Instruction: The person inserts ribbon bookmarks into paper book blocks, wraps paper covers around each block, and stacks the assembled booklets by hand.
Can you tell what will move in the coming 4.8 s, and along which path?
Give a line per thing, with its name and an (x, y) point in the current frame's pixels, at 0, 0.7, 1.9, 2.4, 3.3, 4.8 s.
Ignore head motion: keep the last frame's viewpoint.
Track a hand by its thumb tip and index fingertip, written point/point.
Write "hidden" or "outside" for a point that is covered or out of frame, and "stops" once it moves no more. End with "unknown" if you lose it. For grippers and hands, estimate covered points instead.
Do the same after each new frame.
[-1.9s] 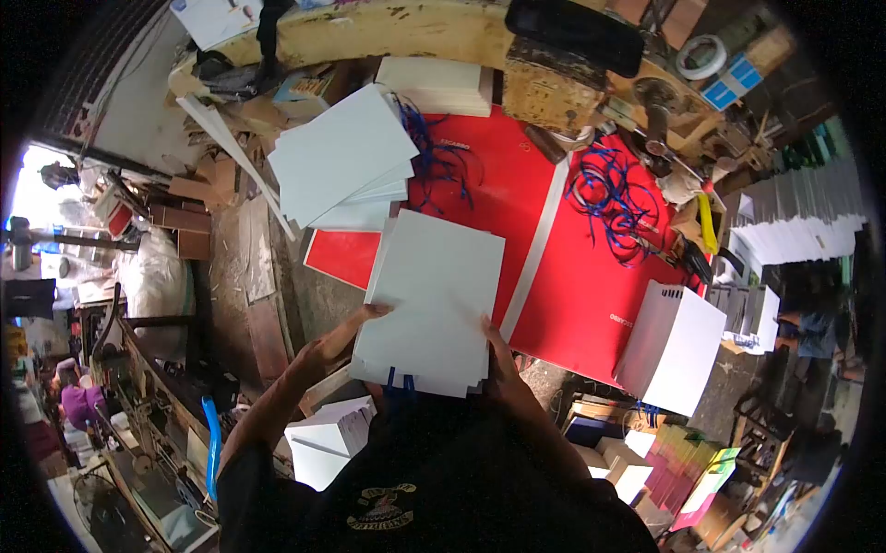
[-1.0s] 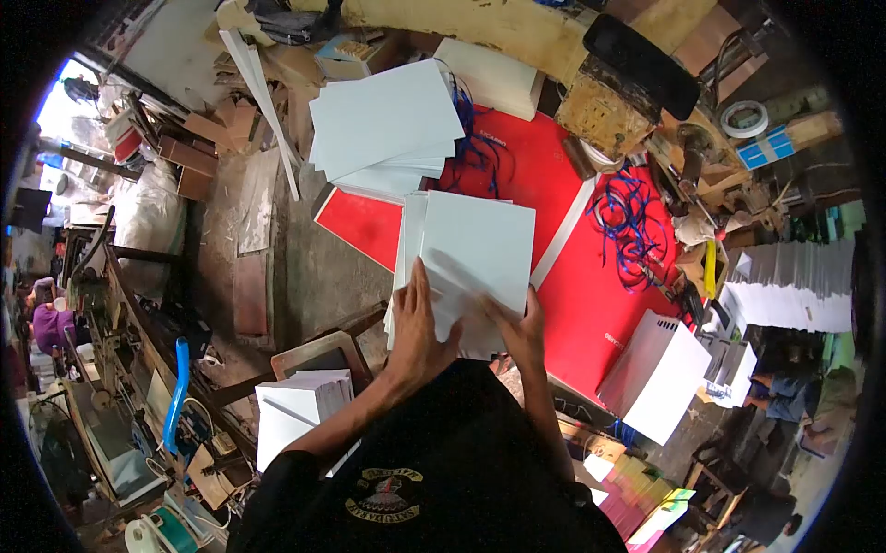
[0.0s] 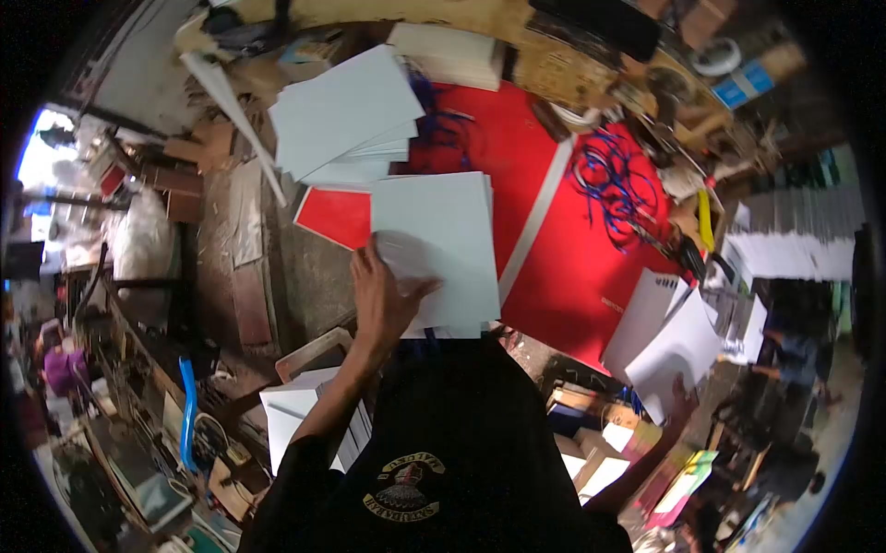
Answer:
white paper booklet: (676, 354) (569, 286) (477, 251) hidden hidden hidden
white paper booklet: hidden (671, 351) (671, 351) (531, 260) (439, 266) (442, 257)
white paper booklet: hidden hidden hidden (669, 356) (669, 356) (685, 333)
left hand: (429, 281)/(377, 234) (530, 292)/(513, 304) (455, 280)/(409, 233) (478, 267)/(468, 268) (431, 261)/(380, 218) (469, 249)/(416, 203)
right hand: (684, 377)/(694, 368) (633, 326)/(624, 312) (564, 290)/(566, 279) (551, 296)/(562, 279) (572, 315)/(584, 296) (702, 365)/(701, 352)

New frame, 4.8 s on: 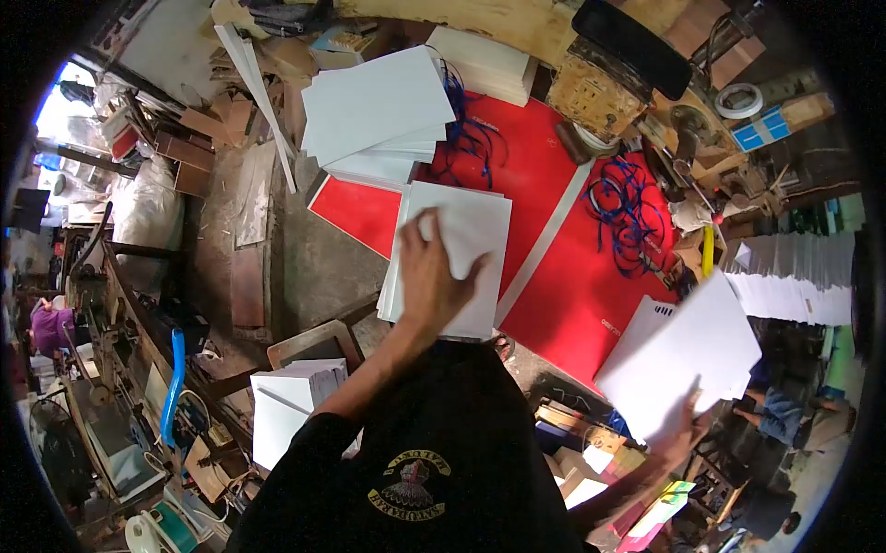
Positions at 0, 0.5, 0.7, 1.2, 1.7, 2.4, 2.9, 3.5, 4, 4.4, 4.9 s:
thin stack of white booklets with blue ribbons: hidden (674, 370) (612, 286) (675, 375) (687, 393) (702, 287) (604, 280) (626, 286) (615, 309) (621, 339) (609, 335)
white paper booklet: (681, 359) (464, 259) hidden hidden hidden hidden hidden hidden hidden hidden hidden
left hand: (484, 256)/(440, 204) (421, 239)/(411, 223) (557, 273)/(557, 251) (657, 372)/(643, 347) (665, 378)/(657, 365) (554, 219)/(547, 207) (567, 233)/(564, 208) (590, 314)/(607, 280) (622, 280)/(652, 227) (596, 342)/(647, 303) (564, 313)/(597, 281)
right hand: (693, 393)/(692, 380) (659, 373)/(673, 363) (587, 343)/(636, 314) (665, 406)/(684, 409) (696, 435)/(686, 431) (646, 342)/(687, 307) (605, 332)/(652, 334) (635, 357)/(667, 343) (578, 341)/(618, 331) (592, 343)/(621, 337) (597, 357)/(618, 350)

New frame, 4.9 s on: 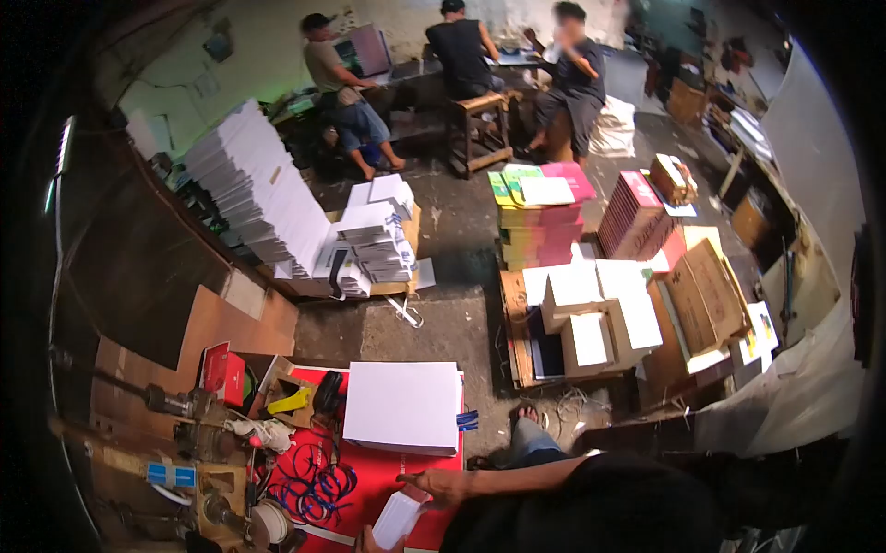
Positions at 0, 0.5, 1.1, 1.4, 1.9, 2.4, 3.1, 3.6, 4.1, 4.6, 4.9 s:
thin stack of white booklets with blue ribbons: (397, 518) (372, 497) (296, 270) (308, 191) (344, 216) (366, 241) stops
left hand: (409, 540)/(371, 525) (399, 491)/(325, 479) (358, 223)/(303, 232) (335, 150)/(310, 156) (331, 176)/(335, 186) (350, 203)/(354, 214) (350, 209)/(354, 218) (401, 237)/(396, 236) (404, 213)/(399, 205) (437, 296)/(423, 281) (442, 526)/(431, 537)
right hand: (422, 507)/(406, 490) (500, 343)/(498, 344) (559, 258)/(560, 263) (544, 234)/(547, 242) (509, 245)/(517, 254) (507, 246)/(515, 256) (488, 221)/(496, 228) (496, 218)/(503, 225) (555, 261)/(559, 267) (559, 300)/(556, 303) (550, 369)/(560, 373)

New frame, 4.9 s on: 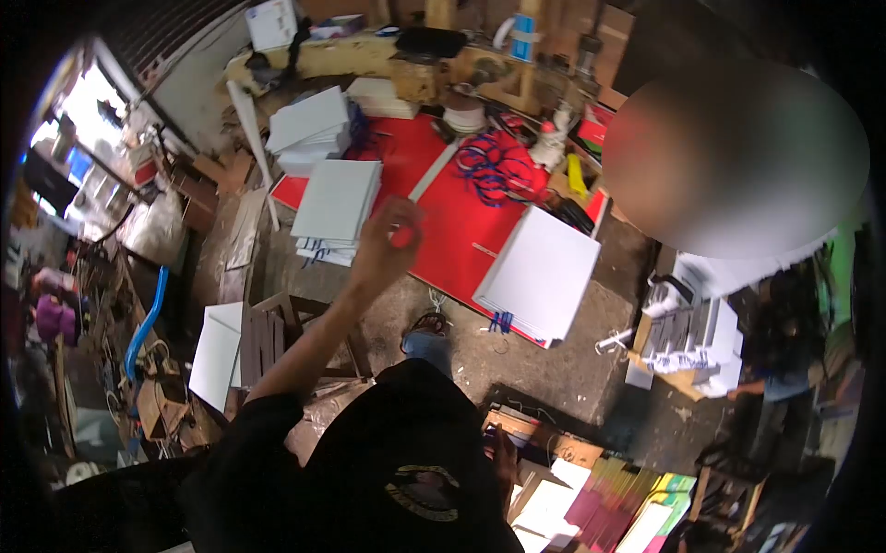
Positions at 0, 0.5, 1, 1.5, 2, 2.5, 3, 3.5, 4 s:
thick stack of white booklets with blue ribbons: (336, 207) (336, 207) (338, 194) (367, 126) (395, 175) (397, 174) (398, 166) (412, 187) (408, 183)
left hand: (421, 230)/(417, 212) (303, 206)/(308, 206) (309, 207)/(321, 214) (325, 165)/(340, 137) (366, 176)/(387, 144) (362, 177)/(386, 146) (367, 178)/(390, 138) (381, 190)/(396, 163) (380, 186)/(390, 163)
right hand: (496, 432)/(485, 440) (388, 258)/(389, 261) (376, 185)/(358, 198) (351, 123)/(394, 104) (383, 116)/(418, 86) (402, 86)/(436, 63) (450, 182)/(465, 179) (411, 212)/(454, 204) (402, 204)/(454, 197)

